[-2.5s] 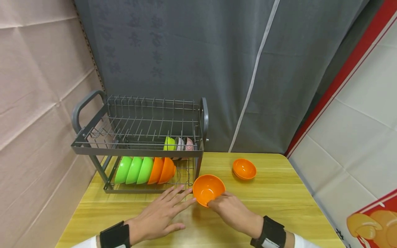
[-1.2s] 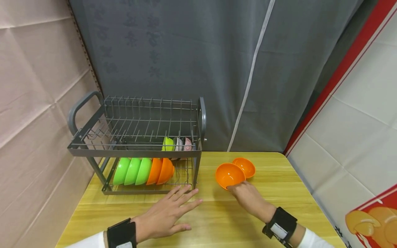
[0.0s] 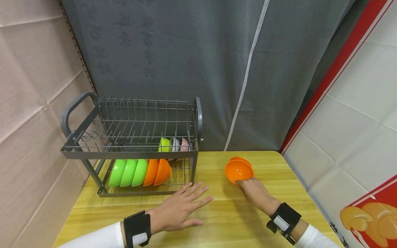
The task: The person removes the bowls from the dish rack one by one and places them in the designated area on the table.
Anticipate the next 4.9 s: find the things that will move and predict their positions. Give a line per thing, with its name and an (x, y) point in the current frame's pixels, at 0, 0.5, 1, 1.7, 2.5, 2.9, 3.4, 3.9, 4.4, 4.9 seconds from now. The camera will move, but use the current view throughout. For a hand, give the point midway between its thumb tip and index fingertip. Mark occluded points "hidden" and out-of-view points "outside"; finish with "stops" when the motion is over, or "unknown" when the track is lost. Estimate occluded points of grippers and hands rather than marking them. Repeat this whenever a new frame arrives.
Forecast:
orange bowl: (239, 172) (243, 168) stops
left hand: (210, 213) (213, 215) (217, 216) (217, 218) unknown
right hand: (241, 189) (243, 185) (246, 181) (244, 178) (237, 175) (231, 178) (225, 182) (220, 186) (215, 191) (209, 196)

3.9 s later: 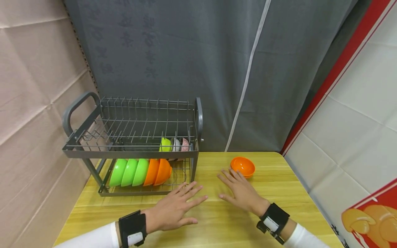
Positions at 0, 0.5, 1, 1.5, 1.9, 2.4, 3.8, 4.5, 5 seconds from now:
left hand: (204, 211) (200, 209) (195, 206) (190, 204) (184, 200) (181, 198) (163, 179) (160, 179) (159, 179)
right hand: (219, 186) (215, 191) (209, 196) (203, 201) (198, 205) (193, 205) (187, 210) (184, 209) (180, 205)

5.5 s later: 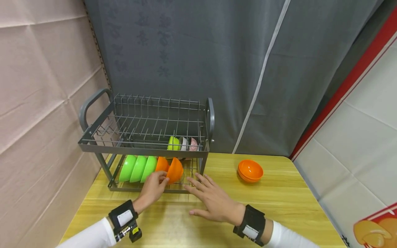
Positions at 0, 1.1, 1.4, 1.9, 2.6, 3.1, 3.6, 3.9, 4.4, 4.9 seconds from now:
orange bowl: (176, 171) (179, 176) (179, 177) (180, 179) (181, 181) (183, 184) (186, 188) (189, 190) (191, 192) (193, 193)
left hand: (169, 178) (174, 186) (175, 187) (176, 190) (175, 197) (175, 200) (177, 204) (179, 207) (181, 207) (184, 210)
right hand: (186, 201) (189, 196) (189, 195) (188, 194) (185, 197) (183, 203) (185, 209) (186, 212) (192, 213) (198, 216)

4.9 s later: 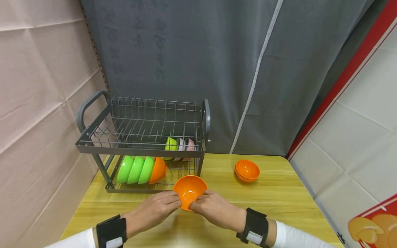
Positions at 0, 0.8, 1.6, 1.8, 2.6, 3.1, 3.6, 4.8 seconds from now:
orange bowl: (190, 192) (195, 192) (204, 191) (207, 190) (215, 187) (219, 183) (223, 181) (240, 176)
left hand: (181, 209) (186, 214) (190, 215) (190, 215) (194, 214) (199, 212) (204, 212) (215, 214)
right hand: (195, 215) (199, 214) (209, 214) (211, 213) (218, 208) (222, 204) (225, 201) (241, 193)

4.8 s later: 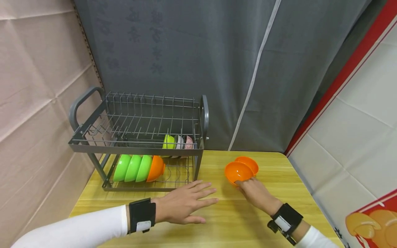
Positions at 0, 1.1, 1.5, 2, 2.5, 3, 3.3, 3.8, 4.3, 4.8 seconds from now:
orange bowl: (239, 174) (249, 165) (249, 162) (248, 163) stops
left hand: (214, 213) (222, 224) (223, 227) (222, 227) (221, 227) (217, 221) (214, 219) (211, 218) (207, 214) (203, 212)
right hand: (240, 192) (249, 179) (250, 176) (248, 176) (244, 176) (239, 174) (234, 176) (228, 180) (221, 186) (215, 193)

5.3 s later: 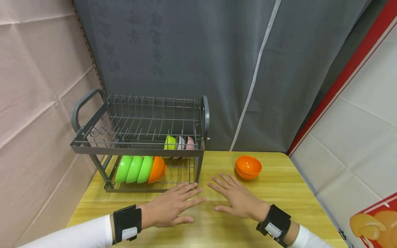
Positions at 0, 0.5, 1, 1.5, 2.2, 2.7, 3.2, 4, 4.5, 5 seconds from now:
left hand: (202, 212) (198, 208) (191, 205) unknown
right hand: (212, 197) (209, 199) (204, 203) (200, 207) (194, 212) (190, 214) (185, 218) stops

